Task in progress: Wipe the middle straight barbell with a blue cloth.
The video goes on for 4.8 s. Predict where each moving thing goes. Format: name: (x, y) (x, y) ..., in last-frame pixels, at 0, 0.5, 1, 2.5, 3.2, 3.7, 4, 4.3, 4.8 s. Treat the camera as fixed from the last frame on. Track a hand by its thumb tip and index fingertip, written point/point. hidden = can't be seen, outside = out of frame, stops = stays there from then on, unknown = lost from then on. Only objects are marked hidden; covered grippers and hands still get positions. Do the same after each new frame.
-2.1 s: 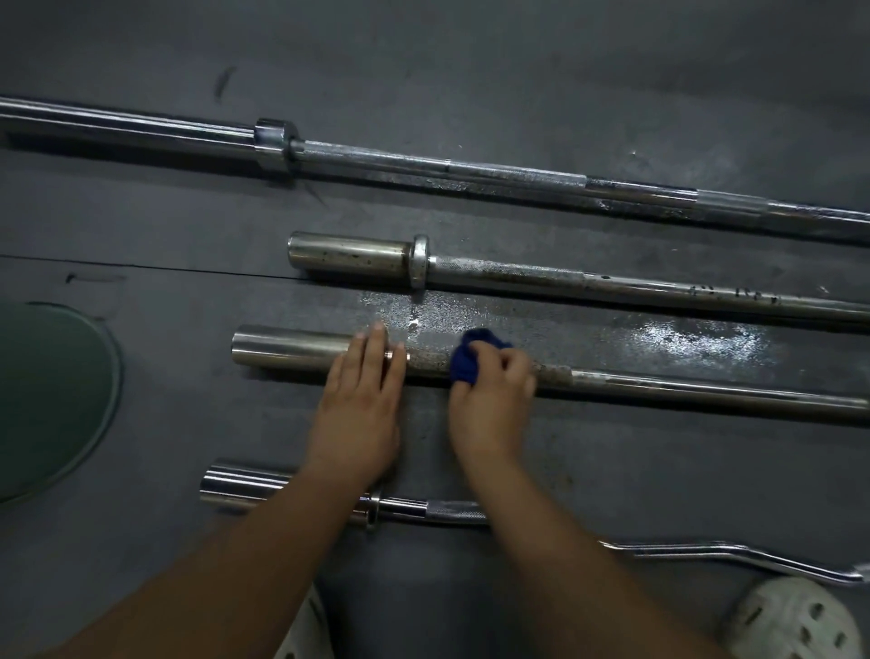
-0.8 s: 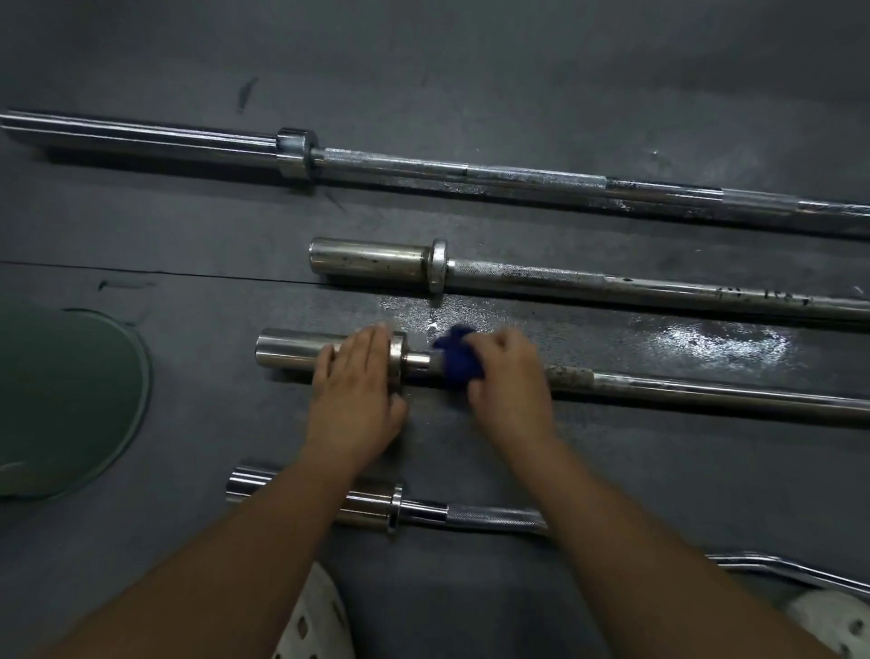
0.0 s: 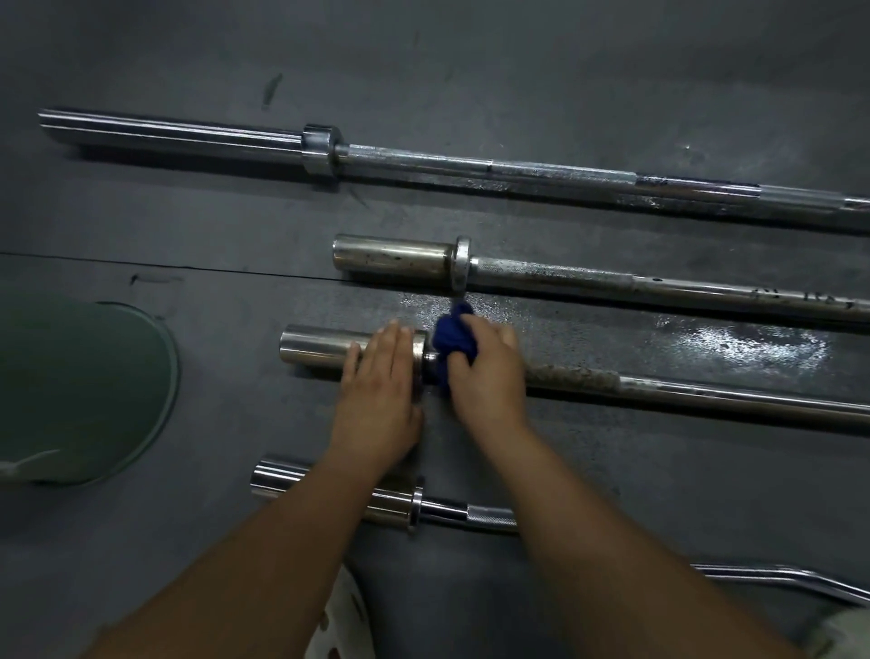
blue cloth: (453, 340) (410, 383) (442, 342) (521, 366) (529, 386) (533, 439) (464, 438) (476, 428) (546, 430)
straight steel barbell with rusty grips: (754, 398) (753, 402) (767, 406) (803, 413) (809, 441) (821, 487) (810, 496) (802, 489) (815, 499)
left hand: (410, 408)/(400, 330) (392, 405)/(383, 330) (395, 409)/(386, 325) (439, 438)/(443, 354) (432, 438)/(426, 359) (425, 463)/(422, 399) (430, 472)/(418, 407) (425, 474)/(417, 399) (443, 491)/(437, 418)
right hand: (463, 356)/(464, 316) (421, 412)/(393, 385) (457, 364)/(451, 345) (540, 394)/(528, 354) (553, 414)/(537, 375) (560, 495)/(537, 453) (480, 477)/(465, 428) (501, 464)/(485, 423) (566, 494)/(553, 428)

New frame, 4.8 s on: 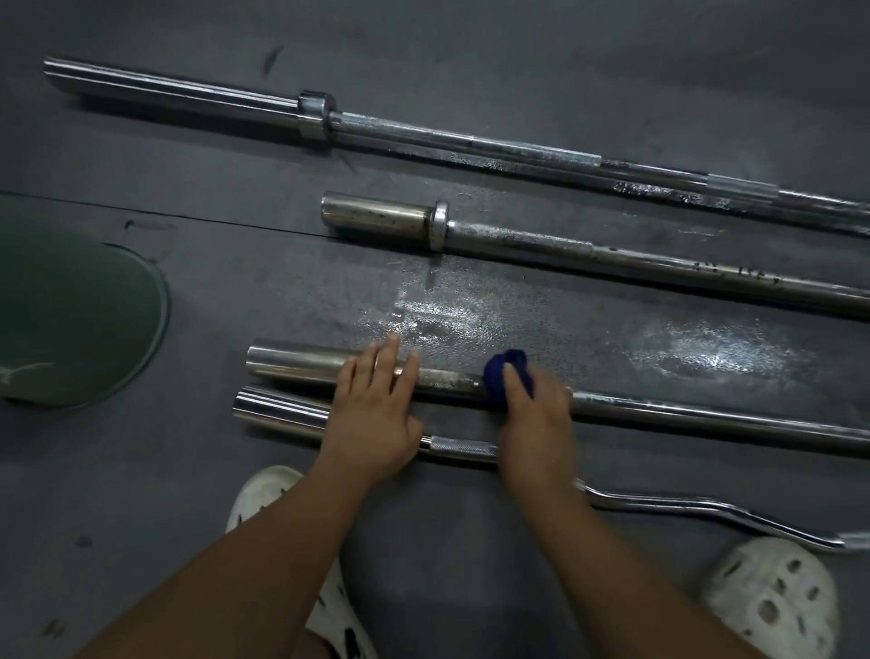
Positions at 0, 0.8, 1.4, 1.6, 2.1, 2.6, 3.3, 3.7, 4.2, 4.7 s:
blue cloth: (506, 374) (517, 375) (525, 379) (574, 383) (527, 376) (555, 369) (412, 362) (500, 377) (453, 407) (467, 373)
left hand: (409, 420)/(408, 359) (422, 417)/(416, 361) (448, 431)/(445, 373) (450, 431)/(448, 372) (463, 435)/(450, 376) (458, 438)/(447, 374) (395, 405)/(387, 349) (393, 410)/(389, 350) stops
right hand: (520, 429)/(512, 372) (516, 421)/(509, 380) (504, 415)/(505, 361) (574, 409)/(573, 375) (513, 422)/(500, 386) (536, 405)/(534, 371) (411, 398)/(400, 366) (509, 408)/(498, 380) (468, 428)/(457, 403) (476, 402)/(469, 373)

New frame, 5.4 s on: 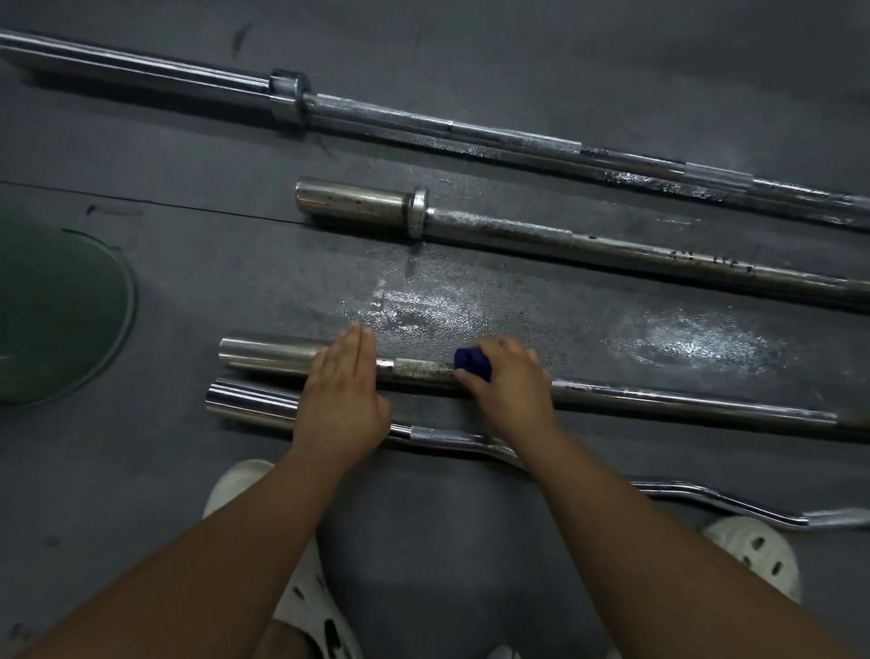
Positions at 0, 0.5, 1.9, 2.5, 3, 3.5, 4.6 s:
blue cloth: (472, 363) (471, 363) (468, 364) (380, 358) (457, 378) (526, 380) (661, 406)
straight steel barbell with rusty grips: (693, 405) (695, 406) (691, 407) (691, 403) (702, 408) (716, 411) (722, 434)
left hand: (372, 401)/(364, 339) (373, 401)/(364, 340) (375, 399)/(364, 333) (377, 396)/(362, 340) (423, 429)/(420, 359) (466, 427)/(456, 361) (628, 437)/(616, 353)
right hand: (457, 368)/(470, 352) (456, 380)/(476, 355) (464, 371)/(472, 359) (377, 370)/(372, 349) (472, 407)/(455, 382) (551, 409)/(535, 381) (682, 434)/(672, 384)

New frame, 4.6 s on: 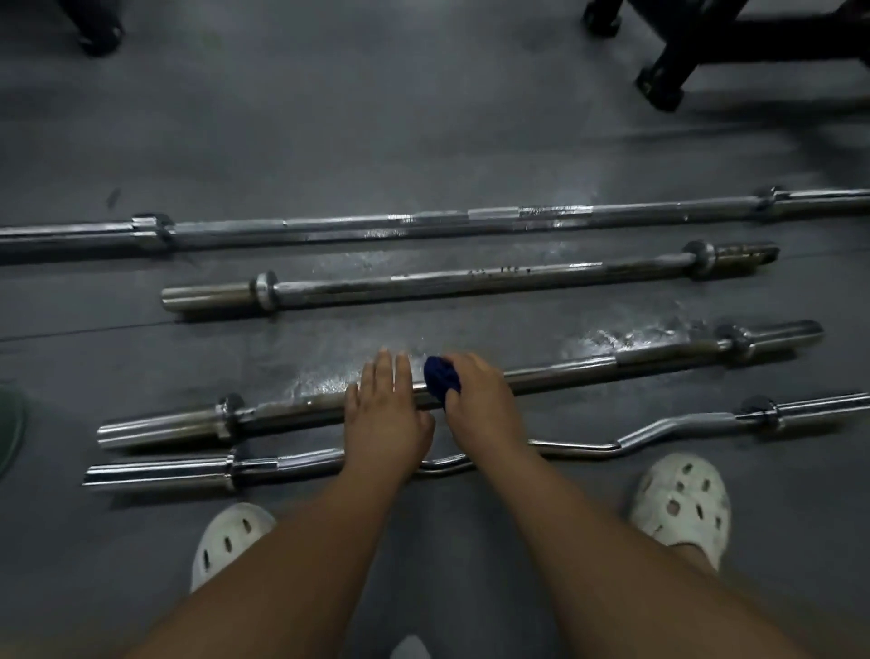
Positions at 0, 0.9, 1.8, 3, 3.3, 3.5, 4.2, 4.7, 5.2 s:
blue cloth: (440, 376) (428, 383) (422, 389) (469, 382) (428, 394) (498, 388) (435, 374) (472, 369) (453, 370)
straight steel barbell with rusty grips: (487, 385) (502, 378) (497, 379) (495, 379) (495, 380) (493, 380) (492, 369) stops
left hand: (425, 407)/(399, 348) (396, 427)/(376, 388) (405, 438)/(384, 385) (401, 429)/(378, 379) (399, 433)/(379, 389) (399, 440)/(379, 387) (404, 418)/(377, 364) (405, 415)/(377, 362) (421, 440)/(411, 378)
right hand: (458, 392)/(445, 359) (435, 404)/(428, 380) (432, 415)/(424, 385) (475, 386)/(478, 373) (439, 409)/(430, 388) (504, 405)/(499, 389) (446, 395)/(437, 369) (481, 376)/(481, 364) (462, 389)/(451, 370)

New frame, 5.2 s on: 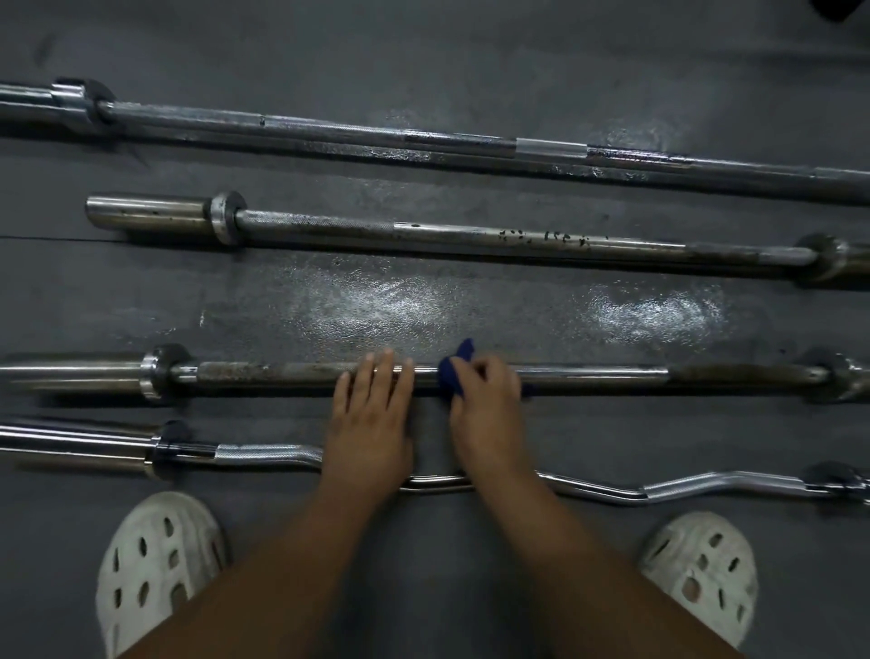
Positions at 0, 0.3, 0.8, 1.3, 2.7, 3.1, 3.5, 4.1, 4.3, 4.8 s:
blue cloth: (454, 368) (487, 371) (538, 385) (607, 425) (520, 394) (554, 381) (549, 388) (600, 360) (572, 362) (623, 351)
straight steel barbell with rusty grips: (508, 375) (512, 374) (528, 382) (557, 419) (518, 392) (515, 388) (514, 389) (515, 365) (514, 364) (512, 355)
left hand: (399, 448)/(400, 368) (410, 441)/(410, 358) (430, 436)/(424, 353) (522, 479)/(510, 381) (473, 474)/(466, 388) (476, 470)/(467, 380) (506, 471)/(502, 386) (514, 428)/(503, 346) (514, 435)/(518, 353) (514, 422)/(514, 341)
right hand: (462, 396)/(452, 367) (497, 391)/(494, 359) (554, 385)/(541, 369) (651, 425)/(626, 404) (536, 397)/(530, 373) (542, 391)/(554, 367) (555, 385)/(553, 369) (610, 363)/(608, 346) (592, 369)/(588, 347) (636, 349)/(638, 337)

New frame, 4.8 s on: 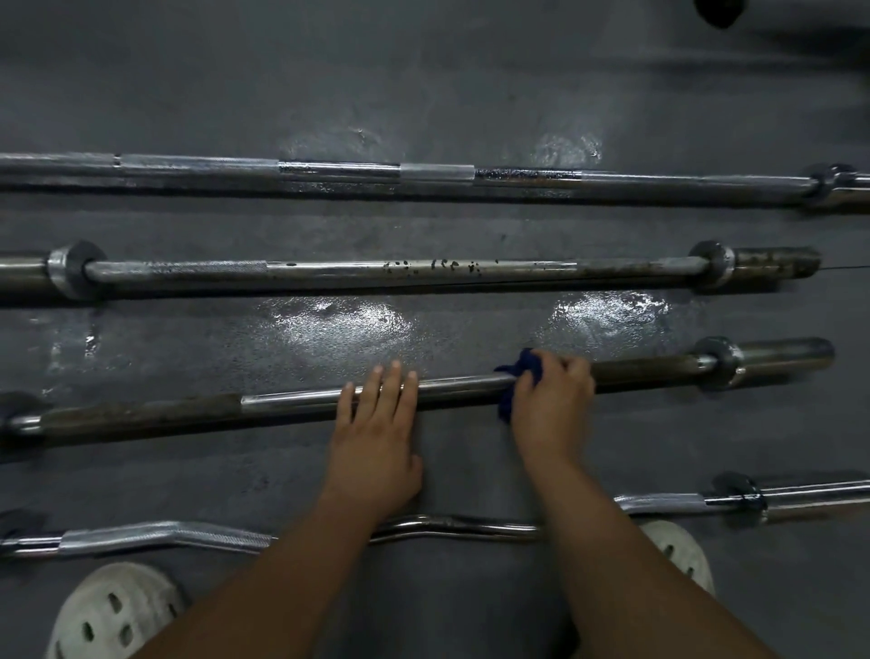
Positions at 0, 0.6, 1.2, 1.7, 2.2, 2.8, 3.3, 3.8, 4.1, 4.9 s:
blue cloth: (518, 379) (421, 416) (506, 429) (472, 421) (432, 428) (537, 429) (560, 439) (704, 459) (667, 471) (683, 422)
straight steel barbell with rusty grips: (402, 394) (404, 429) (408, 436) (406, 435) (407, 434) (413, 437) (442, 512) (437, 538) (438, 474) (428, 444)
left hand: (406, 467)/(405, 379) (412, 516)/(407, 426) (412, 504)/(395, 435) (423, 498)/(392, 432) (437, 492)/(406, 430) (448, 481)/(411, 416) (514, 487)/(474, 395) (582, 527)/(525, 430) (567, 496)/(535, 412) (570, 470)/(539, 399)
right hand: (529, 377)/(532, 363) (433, 424)/(427, 404) (524, 420)/(521, 403) (478, 423)/(472, 404) (445, 442)/(435, 418) (554, 424)/(546, 405) (587, 415)/(563, 394) (772, 435)/(750, 412) (702, 456)/(688, 445) (713, 408)/(702, 386)

